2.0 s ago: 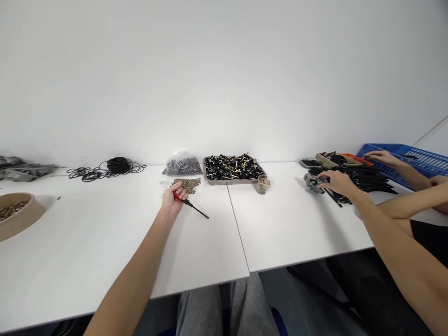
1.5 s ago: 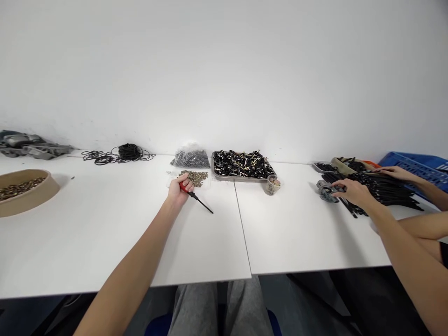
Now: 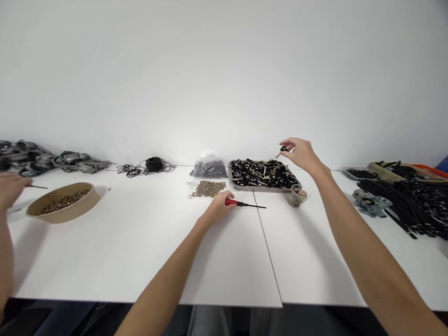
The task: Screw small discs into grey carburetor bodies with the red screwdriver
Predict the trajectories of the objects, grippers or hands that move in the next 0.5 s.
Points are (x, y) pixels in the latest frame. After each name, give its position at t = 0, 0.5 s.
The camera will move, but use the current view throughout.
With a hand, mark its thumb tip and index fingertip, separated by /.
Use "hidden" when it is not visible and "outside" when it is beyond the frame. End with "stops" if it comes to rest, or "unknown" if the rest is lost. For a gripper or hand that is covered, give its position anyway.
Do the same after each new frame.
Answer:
brass shaft with black lever: (282, 150) (242, 207)
right hand: (282, 153)/(279, 146) (236, 208)/(233, 204)

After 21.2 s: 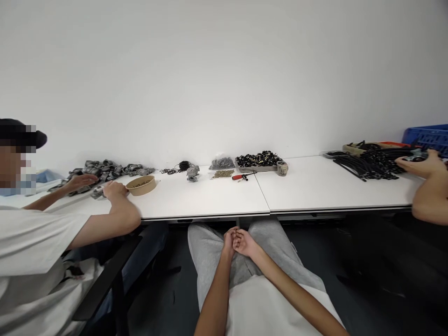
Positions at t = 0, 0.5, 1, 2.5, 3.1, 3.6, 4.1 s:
left hand: (234, 224)/(236, 223) (242, 227)/(244, 224) stops
right hand: (232, 223)/(230, 232) (243, 222)/(240, 227) (238, 226)/(235, 229) (240, 223)/(237, 231) (251, 235)/(249, 244) (295, 224)/(299, 240) (253, 224)/(253, 222)

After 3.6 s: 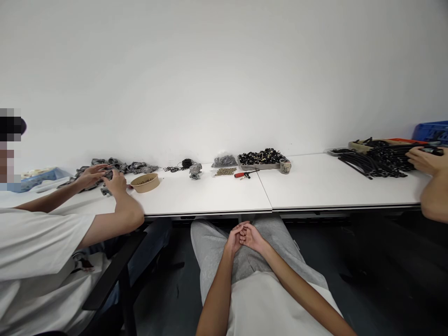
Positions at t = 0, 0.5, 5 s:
right hand: (297, 223)/(301, 239) (255, 222)/(255, 220) (240, 201)/(237, 214)

